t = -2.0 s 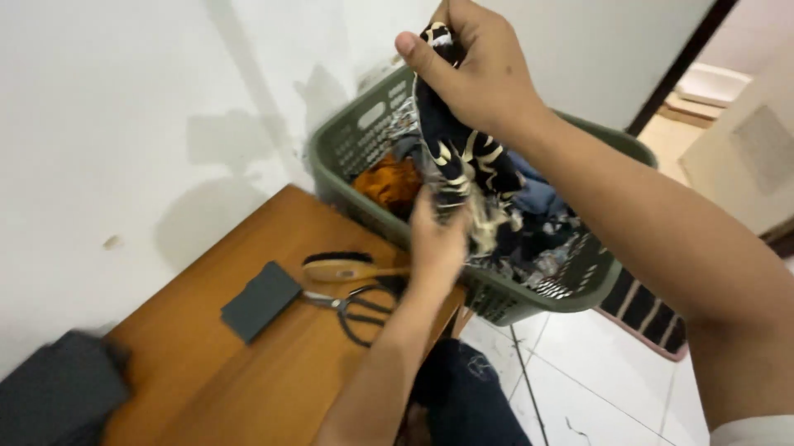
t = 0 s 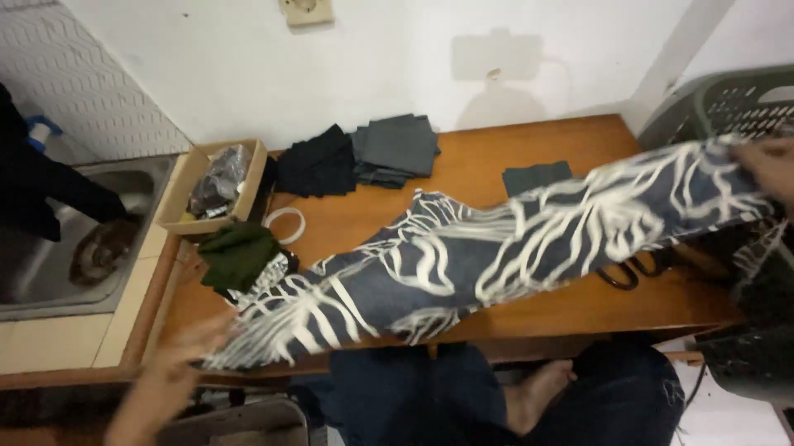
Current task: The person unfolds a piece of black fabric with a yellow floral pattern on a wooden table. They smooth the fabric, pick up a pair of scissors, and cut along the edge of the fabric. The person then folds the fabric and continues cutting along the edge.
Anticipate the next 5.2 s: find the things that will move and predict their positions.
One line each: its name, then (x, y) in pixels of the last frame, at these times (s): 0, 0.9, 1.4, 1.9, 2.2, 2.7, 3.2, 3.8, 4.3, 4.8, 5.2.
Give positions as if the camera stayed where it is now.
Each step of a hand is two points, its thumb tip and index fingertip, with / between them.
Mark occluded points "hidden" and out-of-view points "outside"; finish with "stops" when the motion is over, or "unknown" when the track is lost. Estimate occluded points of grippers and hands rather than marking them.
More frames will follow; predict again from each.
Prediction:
black fabric with yellow floral pattern: (478, 254) (499, 282) (397, 166) (439, 169) (430, 245) (449, 307) (465, 337) (472, 373) (487, 433) (475, 419) (494, 421)
left hand: (207, 371)/(233, 340) (366, 203)/(371, 196) (221, 42)/(209, 40) (204, 239)/(210, 225) (259, 333)/(283, 319) (276, 425)/(299, 393) outside/(335, 444) outside outside outside/(405, 416) (526, 303)/(536, 298)
right hand: (718, 156)/(731, 178) (712, 207)/(713, 205) unknown

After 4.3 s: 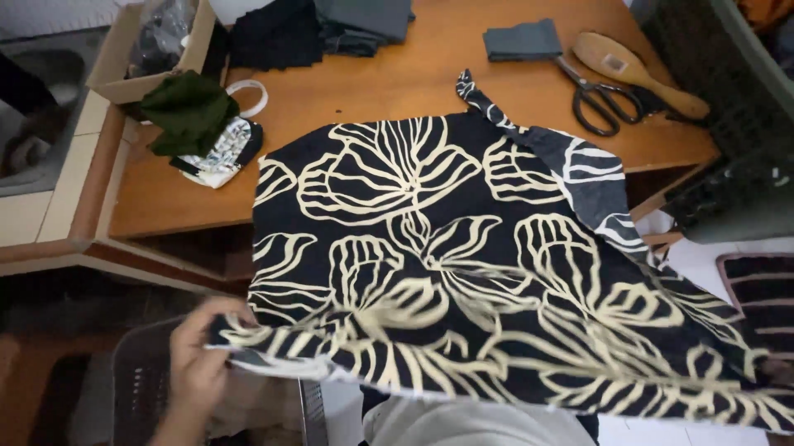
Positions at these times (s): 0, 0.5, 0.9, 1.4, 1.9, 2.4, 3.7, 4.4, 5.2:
black fabric with yellow floral pattern: (465, 273) (453, 260) (472, 279) (466, 267) (446, 263) (441, 279) (414, 300) (403, 234) (396, 100)
left hand: (243, 339)/(254, 327) (381, 288)/(382, 266) (504, 149)/(514, 144) (317, 72)/(319, 72) (93, 66)/(126, 81) (258, 228)/(264, 197) (214, 247)/(203, 242) (137, 162)/(125, 147) outside
right hand: (743, 399)/(709, 346) (639, 385)/(636, 334) (608, 317)/(594, 319) (654, 278)/(644, 280) (602, 236)/(598, 237) (671, 222)/(656, 220) (635, 311)/(631, 299) (612, 168)/(616, 167) (567, 182)/(568, 197)

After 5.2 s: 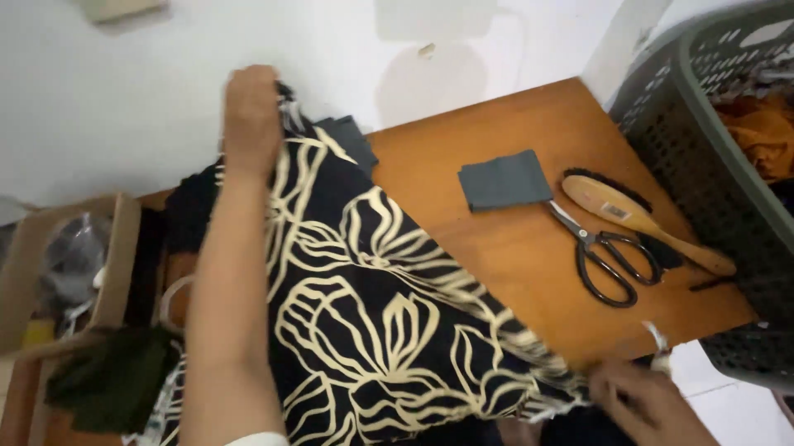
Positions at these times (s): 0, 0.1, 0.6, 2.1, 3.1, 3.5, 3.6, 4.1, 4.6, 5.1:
black fabric with yellow floral pattern: (372, 316) (380, 307) (436, 310) (395, 332) (385, 332) (383, 345) (384, 344) (382, 321) (387, 299) (389, 302)
small folded gray cloth: (504, 181) (504, 181) (504, 181) (515, 187) (558, 136) stops
left hand: (269, 97)/(271, 71) (331, 88)/(335, 63) (445, 122)/(454, 91) (290, 324)/(248, 266) (377, 331)/(337, 285) (371, 372)/(320, 314) (375, 340)/(334, 293) (372, 250)/(352, 214) (353, 228)/(352, 214) (364, 259)/(340, 225)
right hand: (593, 384)/(595, 397) (591, 405)/(598, 425) (598, 427)/(595, 441) (524, 266)/(525, 225) (533, 345)/(540, 287) (536, 345)/(529, 290) (509, 301)/(509, 253) (438, 194)/(445, 161) (428, 159)/(432, 133) (430, 186)/(429, 158)

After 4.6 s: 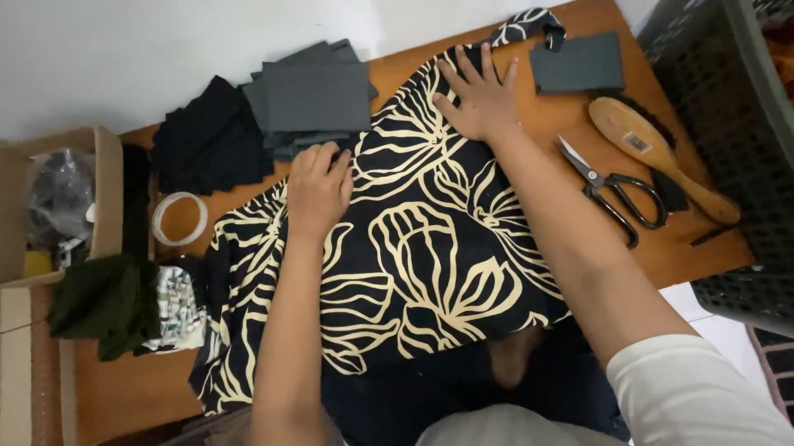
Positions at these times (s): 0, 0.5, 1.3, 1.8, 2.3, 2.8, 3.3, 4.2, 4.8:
black fabric with yellow floral pattern: (385, 242) (387, 244) (382, 249) (380, 236) (389, 245) (393, 271) (419, 252) (424, 248) (408, 274)
left hand: (350, 168)/(348, 153) (361, 202)/(336, 164) (373, 197)/(337, 173) (351, 160)/(319, 139) (310, 161)/(294, 172) (469, 168)/(460, 124) (465, 101)/(445, 57) (575, 342)/(580, 317) (510, 382)/(527, 360)
right hand: (433, 92)/(439, 59) (434, 123)/(434, 89) (437, 126)/(448, 110) (430, 114)/(435, 78) (502, 96)/(488, 72) (560, 346)/(579, 310) (600, 360)/(596, 374) (679, 336)/(657, 346) (712, 330)/(664, 338)

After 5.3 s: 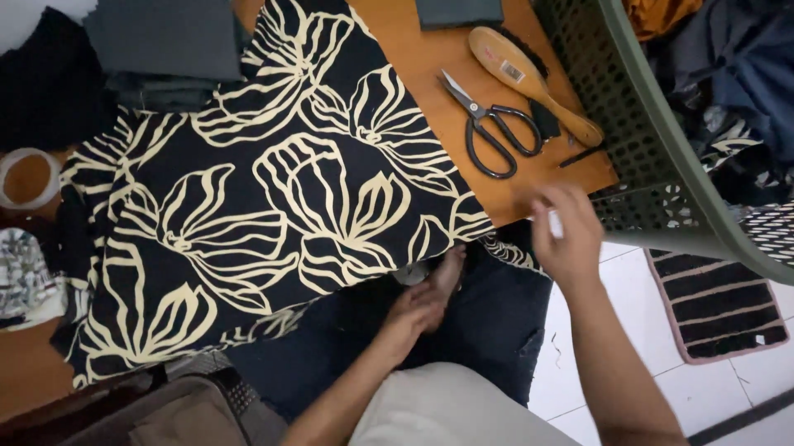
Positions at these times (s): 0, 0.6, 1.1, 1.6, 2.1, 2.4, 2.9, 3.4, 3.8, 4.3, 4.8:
black fabric with yellow floral pattern: (273, 198) (279, 216) (294, 223) (298, 220) (303, 223) (297, 221) (307, 228) (306, 227) (306, 225) (305, 229) (300, 226)
black-handled scissors: (485, 121) (489, 131) (574, 347) (552, 365) (548, 359) (543, 358) (539, 354) (540, 353) (533, 355) stops
left hand: (438, 307)/(433, 288) (477, 270)/(476, 285) (505, 285)/(506, 283) (514, 298)/(486, 274) (510, 300)/(487, 278) (508, 303)/(497, 289) (526, 301)/(522, 321) (528, 305)/(519, 320) (526, 303)/(518, 321) (524, 311)/(517, 329) (522, 317)/(515, 330)
right hand: (543, 195)/(537, 190) (493, 173)/(514, 122) (621, 412)/(545, 323) (611, 417)/(524, 350) (610, 405)/(516, 347) (605, 404)/(513, 348) (579, 381)/(524, 370) (567, 374)/(531, 376) (553, 382)/(513, 347) (569, 363)/(528, 387) (553, 360)/(529, 387)

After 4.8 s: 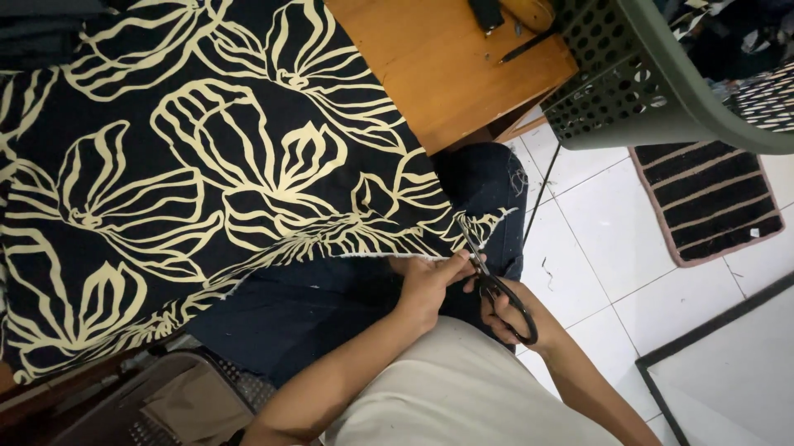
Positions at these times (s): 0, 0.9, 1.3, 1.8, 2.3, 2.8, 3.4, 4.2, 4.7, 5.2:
black fabric with yellow floral pattern: (217, 183) (219, 185) (220, 185) (209, 173) (169, 166) (168, 183) (193, 173) (150, 158) (160, 154) (161, 158)
black-handled scissors: (489, 280) (490, 278) (490, 278) (531, 248) (465, 137) (422, 113) (362, 98) outside outside outside
left hand: (477, 247)/(471, 262) (485, 257)/(475, 284) (482, 261)/(477, 282) (473, 303)/(463, 269) (274, 107)/(241, 57) (285, 238)/(253, 173) outside outside outside outside
right hand: (504, 288)/(487, 319) (509, 282)/(479, 319) (505, 284)/(488, 322) (517, 264)/(509, 233) (468, 171)/(469, 121) (425, 119)/(423, 92) (373, 87)/(330, 96) (246, 21)/outside outside outside

